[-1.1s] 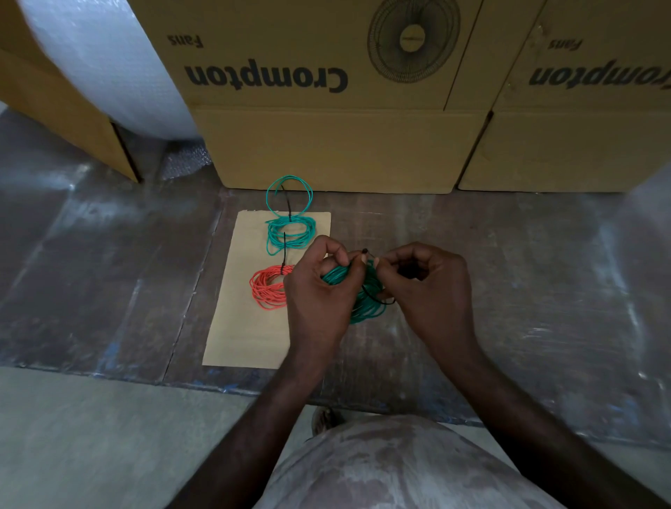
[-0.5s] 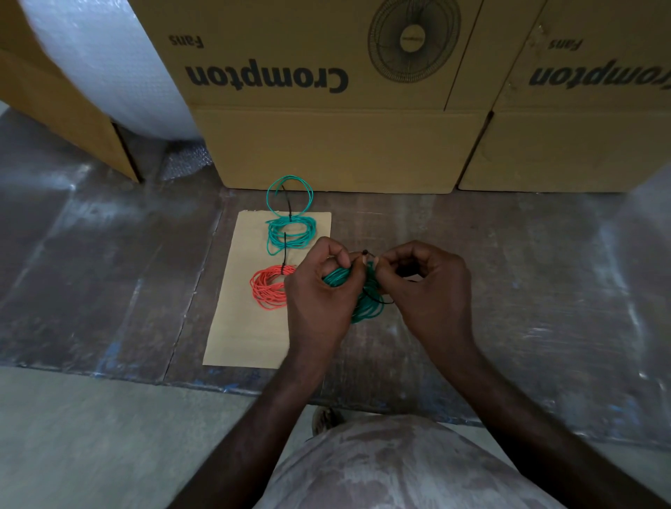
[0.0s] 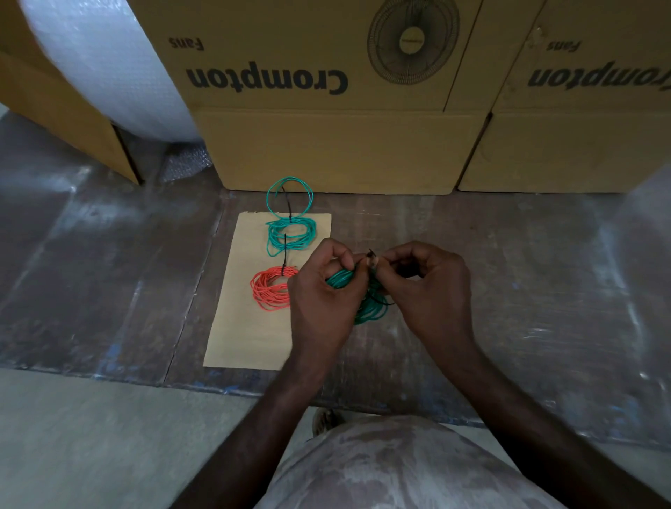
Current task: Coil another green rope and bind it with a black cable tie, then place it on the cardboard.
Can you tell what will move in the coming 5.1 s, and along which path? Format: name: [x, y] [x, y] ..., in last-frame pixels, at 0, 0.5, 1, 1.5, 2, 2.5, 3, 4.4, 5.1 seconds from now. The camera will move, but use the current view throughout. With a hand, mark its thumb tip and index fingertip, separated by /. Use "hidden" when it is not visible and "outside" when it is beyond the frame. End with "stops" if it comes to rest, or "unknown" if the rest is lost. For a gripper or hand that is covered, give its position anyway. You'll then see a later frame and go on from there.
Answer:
dark green rope coil: [362, 295] [361, 299] [362, 303] [363, 305] [363, 299] [363, 307] [371, 332] [341, 329] [255, 335]
black cable tie: [372, 269] [369, 273] [369, 276] [371, 277] [374, 274] [387, 280] [389, 273] [338, 261] [246, 266]
left hand: [360, 263]/[346, 270] [359, 261]/[342, 270] [362, 264]/[342, 273] [363, 266]/[343, 276] [365, 269]/[352, 273] [373, 280]/[368, 270] [375, 296]/[379, 284] [336, 284]/[336, 290] [251, 293]/[255, 298]
right hand: [378, 261]/[381, 262] [379, 263]/[380, 265] [377, 267]/[379, 267] [380, 270]/[380, 270] [382, 265]/[382, 264] [379, 267]/[382, 263] [390, 253]/[393, 247] [350, 227]/[352, 208] [260, 324]/[265, 333]

